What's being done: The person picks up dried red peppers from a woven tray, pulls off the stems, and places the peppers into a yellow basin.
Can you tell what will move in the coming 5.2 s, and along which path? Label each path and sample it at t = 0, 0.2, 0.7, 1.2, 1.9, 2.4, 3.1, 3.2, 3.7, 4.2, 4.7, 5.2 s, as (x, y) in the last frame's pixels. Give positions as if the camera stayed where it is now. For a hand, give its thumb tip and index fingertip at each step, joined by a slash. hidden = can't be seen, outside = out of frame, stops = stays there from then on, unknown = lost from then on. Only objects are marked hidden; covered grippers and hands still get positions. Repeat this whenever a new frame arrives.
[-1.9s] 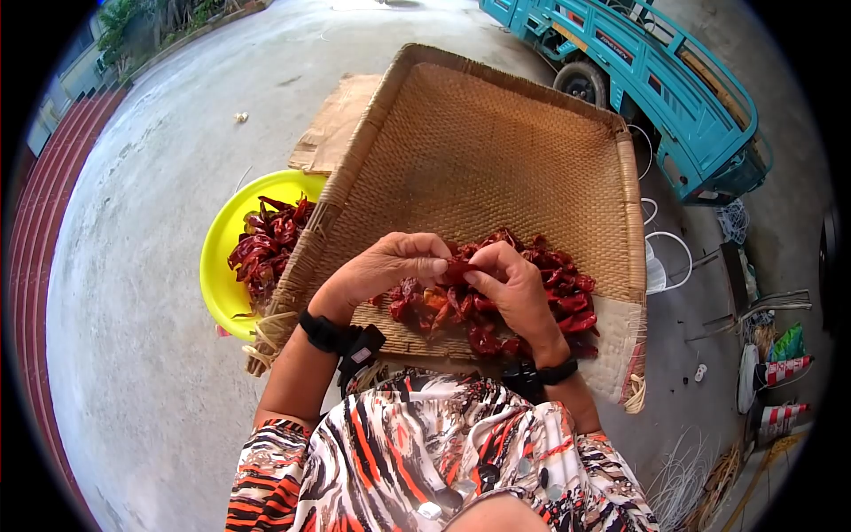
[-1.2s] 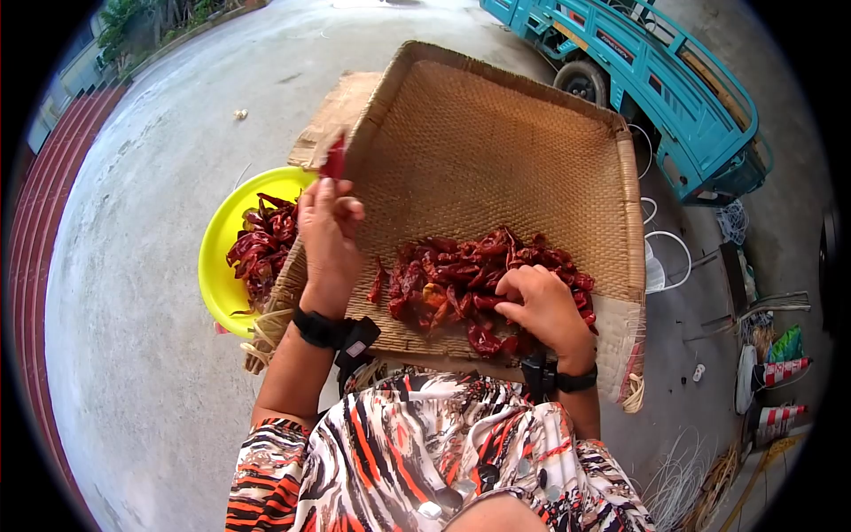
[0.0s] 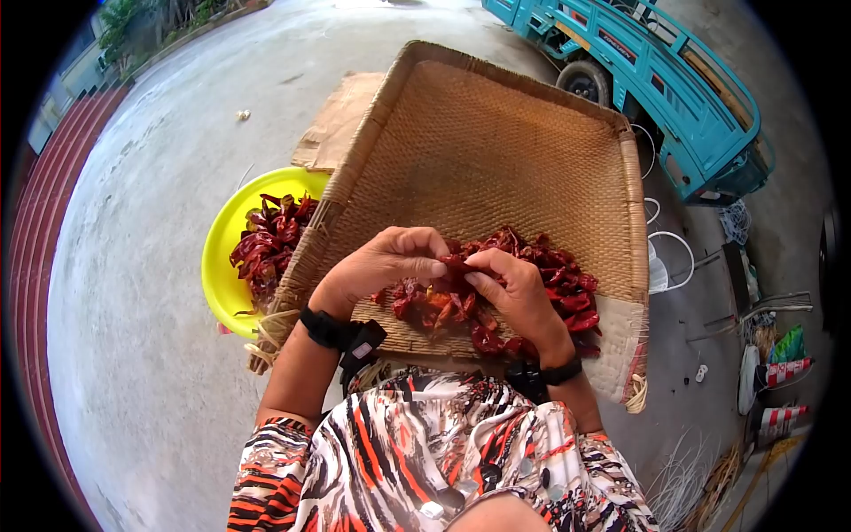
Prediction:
wide dark red dried pepper: (455, 269) (454, 243) (287, 168) hidden hidden hidden hidden hidden hidden hidden hidden hidden
long dried red pepper: hidden hidden hidden hidden (469, 246) (392, 162) hidden hidden hidden hidden hidden hidden
small dried red pepper: hidden hidden hidden hidden hidden hidden hidden hidden (449, 247) (431, 201) hidden hidden
dried red pepper: (485, 339) (485, 339) (485, 339) (485, 339) (485, 339) (485, 339) (485, 339) (485, 339) (485, 339) (485, 339) (482, 328) (477, 261)
left hand: (444, 269)/(446, 267) (429, 231)/(434, 232) (274, 191)/(279, 189) (327, 181)/(329, 173) (448, 256)/(450, 253) (380, 186)/(383, 181) (369, 193)/(373, 186) (386, 203)/(390, 197) (444, 245)/(443, 247) (415, 206)/(417, 216) (324, 185)/(327, 177) (451, 265)/(457, 255)
right hand: (472, 276)/(470, 260) (476, 253)/(477, 238) (468, 276)/(464, 262) (477, 261)/(476, 246) (490, 244)/(495, 233) (497, 241)/(498, 229) (434, 290)/(418, 275) (431, 291)/(411, 277) (461, 241)/(463, 235) (465, 259)/(468, 250) (481, 340)/(489, 318) (467, 265)/(476, 255)

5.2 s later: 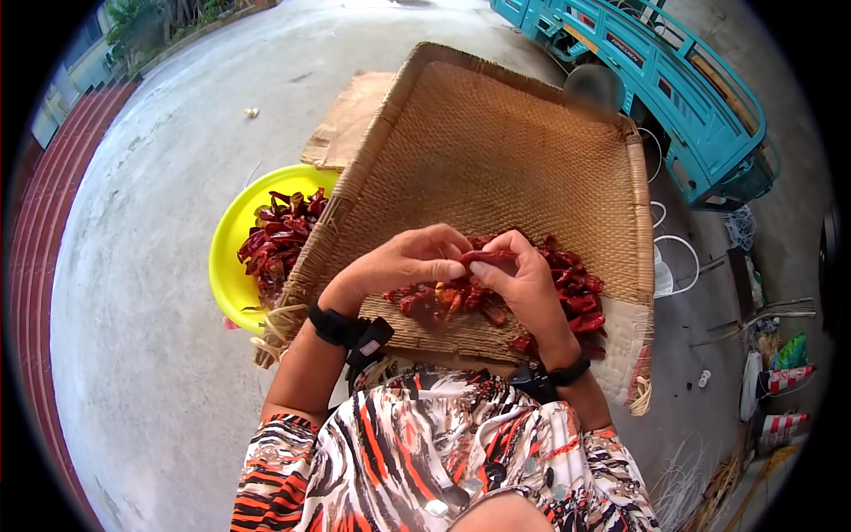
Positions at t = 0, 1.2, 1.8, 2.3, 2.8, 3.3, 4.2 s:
dried red pepper: (487, 259) (271, 184) hidden hidden hidden hidden hidden
thin dried red pepper: hidden hidden (472, 257) (467, 246) (300, 167) hidden hidden
left hand: (460, 263)/(466, 253) (289, 181)/(300, 175) (462, 269)/(455, 265) (452, 239)/(444, 258) (313, 185)/(329, 181) (377, 184)/(381, 179) (417, 200)/(420, 210)
right hand: (476, 264)/(485, 254) (472, 285)/(470, 260) (485, 253)/(491, 235) (477, 250)/(485, 230) (446, 284)/(447, 264) (471, 252)/(471, 247) (477, 268)/(478, 256)

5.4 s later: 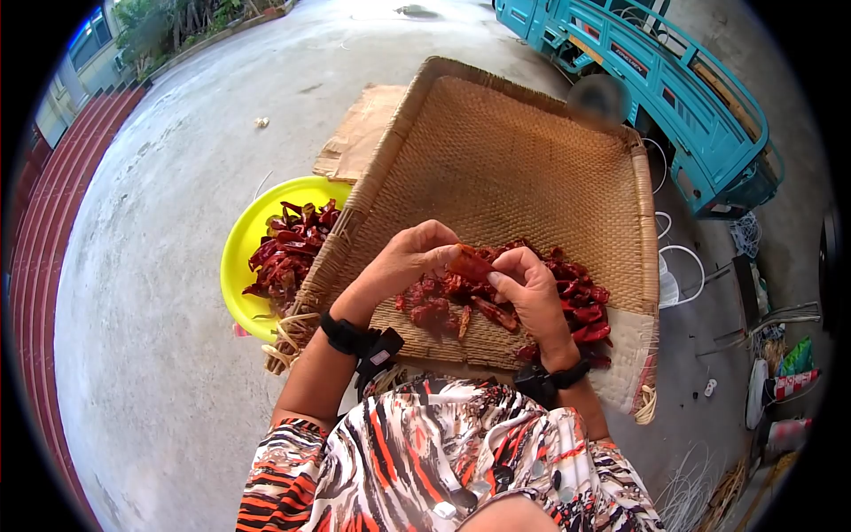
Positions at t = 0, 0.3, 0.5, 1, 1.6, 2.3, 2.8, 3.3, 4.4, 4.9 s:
orange-red dried pepper: (468, 263) (465, 263) (429, 199) (313, 181) hidden hidden hidden hidden hidden hidden
small dried red pepper: hidden hidden hidden hidden (470, 264) (391, 193) (269, 209) hidden hidden hidden
dried red pepper: hidden hidden hidden hidden hidden hidden hidden (555, 275) (431, 183) hidden
left hand: (458, 250)/(457, 252) (455, 245)/(459, 250) (401, 199)/(405, 197) (279, 202)/(305, 189) (462, 265)/(462, 257) (380, 192)/(375, 193) (285, 196)/(278, 196) (441, 231)/(444, 228) (422, 205)/(425, 210) (294, 195)/(315, 187)
right hand: (492, 274)/(497, 269) (485, 268)/(488, 261) (476, 285)/(479, 265) (473, 292)/(472, 273) (474, 275)/(478, 266) (508, 260)/(508, 248) (582, 320)/(583, 299) (561, 283)/(558, 269) (557, 262)/(557, 250) (564, 313)/(554, 296)

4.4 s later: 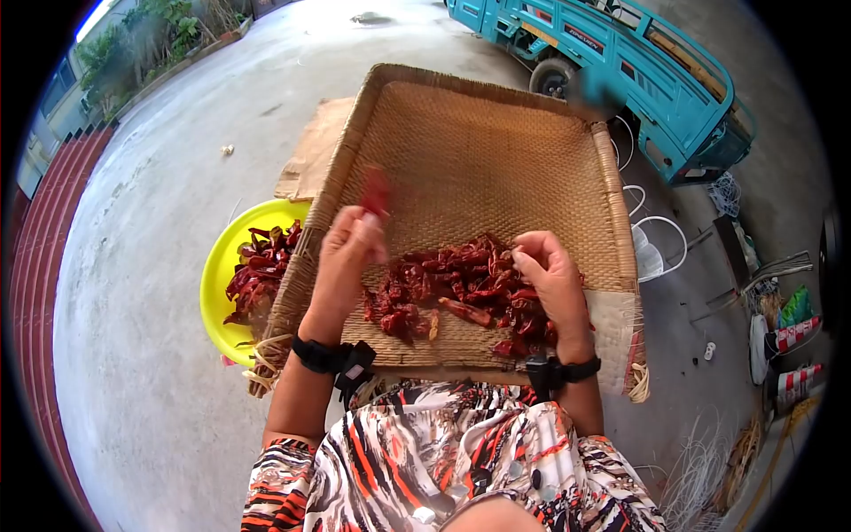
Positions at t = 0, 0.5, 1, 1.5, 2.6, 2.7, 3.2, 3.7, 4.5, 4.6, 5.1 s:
broad bright red dried pepper: hidden hidden (513, 263) (457, 272) (218, 224) (230, 250) hidden hidden hidden hidden hidden
dark red dried pepper: hidden hidden hidden hidden hidden hidden (462, 296) (434, 280) hidden hidden hidden
short dried red pepper: hidden hidden hidden hidden hidden hidden hidden hidden (389, 321) (391, 320) (425, 274)
left hand: (370, 218)/(375, 222) (253, 224)/(273, 213) (415, 255)/(419, 248) (435, 294)/(442, 291) (233, 230)/(247, 216) (234, 234)/(250, 220) (426, 281)/(430, 272) (420, 272)/(416, 288) (240, 226)/(247, 222) (269, 215)/(273, 210) (421, 276)/(415, 272)
right hand: (518, 254)/(518, 242) (536, 303)/(524, 288) (530, 256)/(528, 246) (475, 268)/(474, 258) (529, 322)/(530, 306) (529, 320)/(530, 309) (478, 305)/(480, 293) (452, 285)/(453, 270) (401, 326)/(393, 309) (405, 325)/(399, 306) (422, 282)/(425, 264)

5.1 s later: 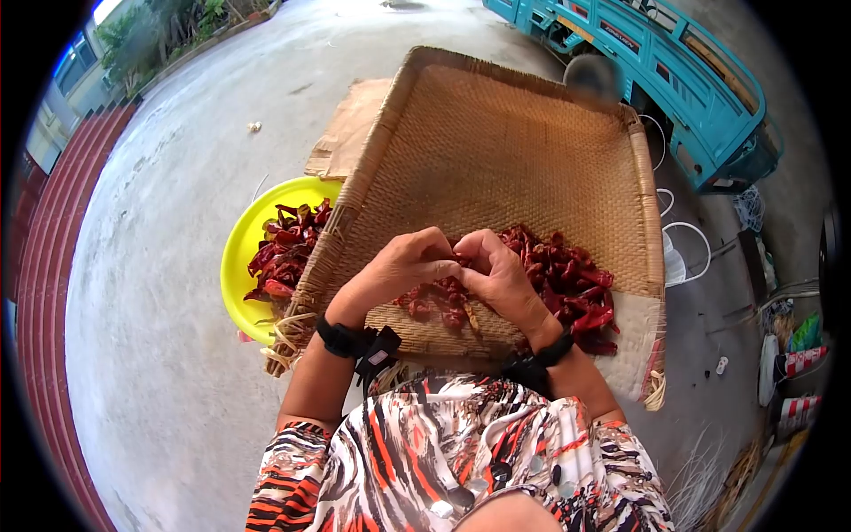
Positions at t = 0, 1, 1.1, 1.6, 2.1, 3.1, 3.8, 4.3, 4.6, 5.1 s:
short dried red pepper: (459, 262) (331, 184) (289, 196) hidden hidden hidden hidden hidden hidden hidden
left hand: (456, 264)/(449, 259) (324, 191)/(335, 187) (281, 201)/(300, 191) (417, 283)/(398, 269) (411, 278)/(415, 267) (396, 239)/(386, 218) (423, 262)/(430, 242) (438, 253)/(443, 247) (440, 257)/(442, 253) (450, 275)/(449, 272)
right hand: (455, 270)/(460, 252) (475, 246)/(474, 231) (471, 250)/(470, 235) (463, 257)/(460, 245) (453, 272)/(451, 255) (460, 279)/(458, 263) (464, 264)/(464, 245) (469, 256)/(469, 243) (464, 263)/(457, 261) (470, 259)/(472, 243)

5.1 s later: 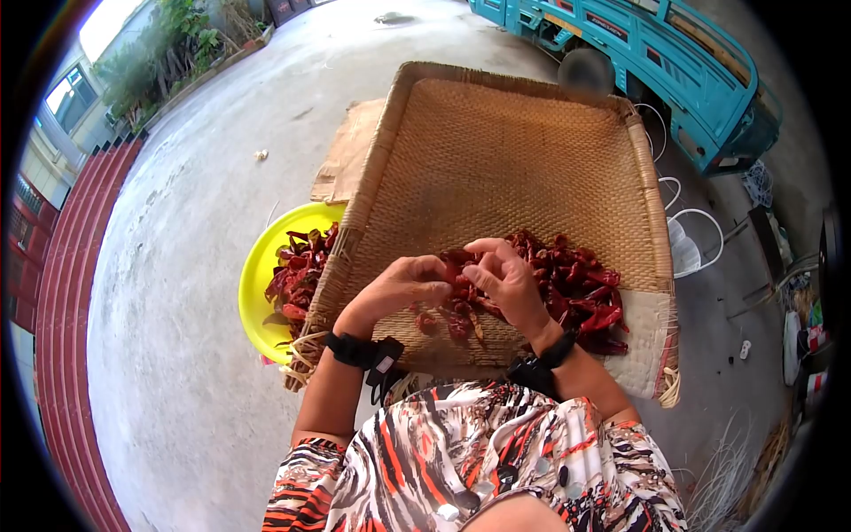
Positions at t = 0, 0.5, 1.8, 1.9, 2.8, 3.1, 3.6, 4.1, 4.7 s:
thin dried red pepper: (449, 275) (422, 226) (261, 285) stops
small dried red pepper: hidden hidden (459, 283) (436, 234) hidden hidden hidden hidden hidden
wide dark red dried pepper: hidden hidden hidden hidden (455, 275) (454, 270) (381, 199) hidden hidden
left hand: (451, 289)/(450, 286) (416, 244)/(417, 233) (451, 275)/(448, 297) (421, 237)/(433, 261) (444, 274)/(443, 267) (441, 265)/(441, 272) (352, 216)/(361, 221) (382, 227)/(383, 218) (449, 283)/(446, 284)
right hand: (468, 272)/(470, 256) (485, 252)/(485, 252) (468, 270)/(464, 267) (478, 261)/(475, 254) (464, 284)/(457, 262) (463, 277)/(463, 257) (464, 280)/(465, 253) (459, 292)/(457, 273) (453, 290)/(461, 279)

